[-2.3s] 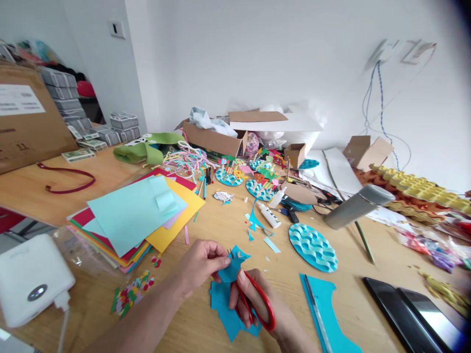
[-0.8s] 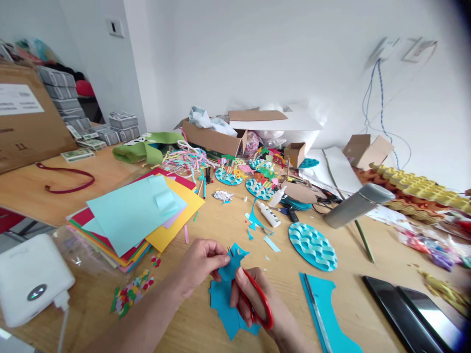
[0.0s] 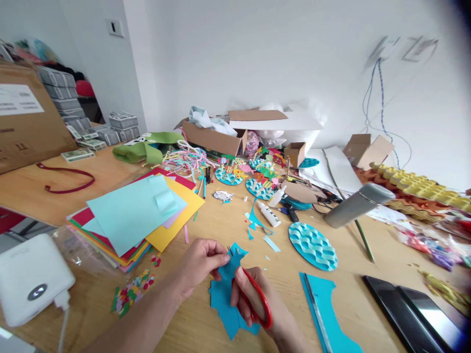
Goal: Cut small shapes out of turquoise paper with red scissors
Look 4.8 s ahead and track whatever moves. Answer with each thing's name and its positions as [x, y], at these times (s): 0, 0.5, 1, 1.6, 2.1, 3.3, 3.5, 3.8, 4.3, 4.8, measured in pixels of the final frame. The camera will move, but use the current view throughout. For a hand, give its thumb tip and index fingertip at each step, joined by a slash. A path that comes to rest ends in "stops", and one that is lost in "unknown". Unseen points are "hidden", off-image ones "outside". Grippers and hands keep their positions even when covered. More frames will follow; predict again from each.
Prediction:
small turquoise paper cutout: [233, 263] [233, 262] [235, 257] [225, 245] stops
left hand: [235, 256]/[229, 263] [235, 255]/[229, 260] [233, 265]/[230, 265] [227, 242]/[223, 245] [224, 240]/[223, 242] [233, 251]/[230, 244] [233, 253]/[227, 250] stops
right hand: [235, 266]/[233, 308] [236, 267]/[233, 307] [240, 263]/[235, 298] [239, 265]/[230, 301] [233, 269]/[227, 304] [232, 266]/[227, 300] stops

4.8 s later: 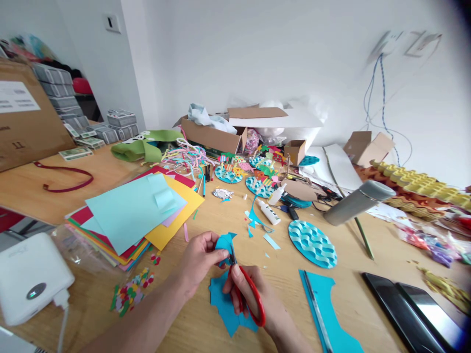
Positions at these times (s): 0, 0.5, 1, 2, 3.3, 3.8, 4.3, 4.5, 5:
small turquoise paper cutout: [226, 245] [225, 245] [226, 246] [224, 247] [223, 247] [224, 247] [223, 248] [223, 249] [233, 260]
right hand: [233, 263]/[225, 296] [232, 263]/[225, 297] [233, 263]/[229, 300] [231, 265]/[227, 300] [231, 266]/[229, 300] [232, 265]/[229, 301] [232, 265]/[231, 304] [232, 266]/[229, 302] [242, 258]/[230, 298]

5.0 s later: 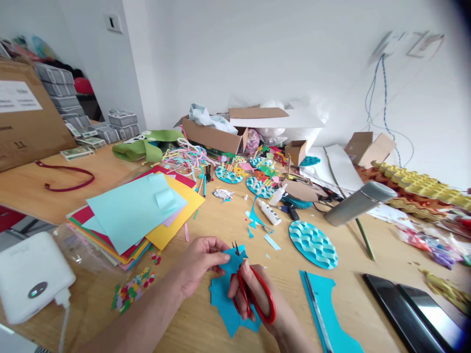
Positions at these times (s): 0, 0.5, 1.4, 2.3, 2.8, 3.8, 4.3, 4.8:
right hand: [242, 258]/[230, 298] [240, 262]/[228, 304] [238, 266]/[232, 309] [238, 265]/[232, 309] [236, 264]/[231, 307] [236, 265]/[233, 309] [235, 265]/[232, 307] [235, 263]/[232, 306]

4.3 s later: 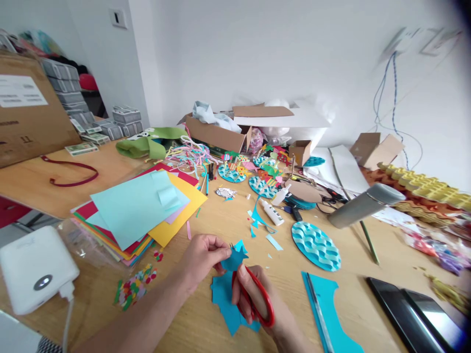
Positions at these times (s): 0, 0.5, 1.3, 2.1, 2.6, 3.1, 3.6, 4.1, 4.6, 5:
small turquoise paper cutout: [235, 258] [234, 257] [235, 258] [234, 258] [235, 258] [237, 255] [233, 247] [226, 240] stops
left hand: [235, 250]/[231, 256] [234, 250]/[230, 256] [234, 251]/[230, 257] [235, 251]/[231, 257] [236, 250]/[231, 256] [239, 251]/[233, 259] [234, 254]/[232, 256] [227, 244]/[223, 243] [225, 236]/[222, 242] [228, 239]/[225, 246]
right hand: [238, 264]/[234, 305] [238, 262]/[234, 304] [236, 263]/[232, 302] [236, 262]/[233, 302] [235, 263]/[232, 301] [238, 261]/[234, 300] [236, 261]/[232, 293] [240, 263]/[235, 296] stops

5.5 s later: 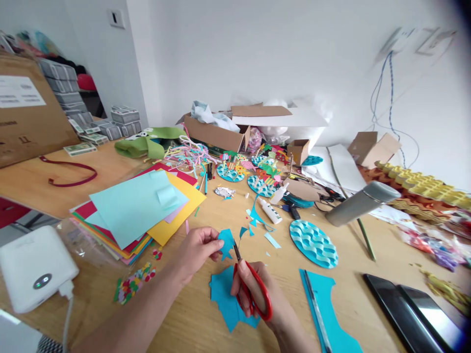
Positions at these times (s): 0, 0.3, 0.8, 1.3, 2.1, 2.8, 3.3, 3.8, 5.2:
left hand: [227, 240]/[223, 247] [230, 243]/[225, 249] [231, 248]/[228, 255] [233, 250]/[228, 258] [232, 250]/[228, 258] [232, 252]/[228, 259] stops
right hand: [238, 257]/[233, 298] [234, 259]/[230, 296] [232, 262]/[226, 294] [231, 262]/[225, 294] [234, 260]/[228, 297] [233, 261]/[231, 299] [233, 262]/[228, 297] [233, 263]/[232, 301] [231, 267]/[232, 302]

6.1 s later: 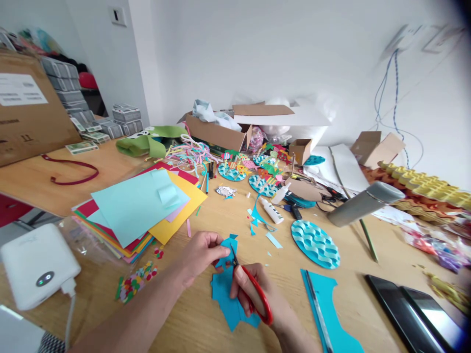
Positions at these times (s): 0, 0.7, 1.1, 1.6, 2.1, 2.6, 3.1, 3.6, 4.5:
red scissors: [247, 281] [249, 283] [249, 282] [248, 282] [248, 282] [248, 281] [251, 281] [257, 277] [252, 278]
small turquoise paper cutout: [228, 250] [229, 250] [229, 250] [229, 251] [228, 251] [229, 251] [233, 250] [238, 245] [233, 248]
left hand: [232, 251]/[229, 255] [234, 252]/[229, 257] [234, 252]/[229, 258] [235, 251]/[230, 256] [235, 253]/[229, 259] [236, 252]/[230, 258] [243, 251]/[232, 258] [245, 249]/[238, 256] [237, 244]/[232, 248]
right hand: [233, 265]/[233, 301] [237, 260]/[233, 300] [238, 262]/[233, 301] [235, 262]/[234, 303] [233, 263]/[233, 300] [234, 264]/[234, 301] [236, 260]/[235, 298] [244, 255]/[240, 290] [238, 259]/[236, 294]

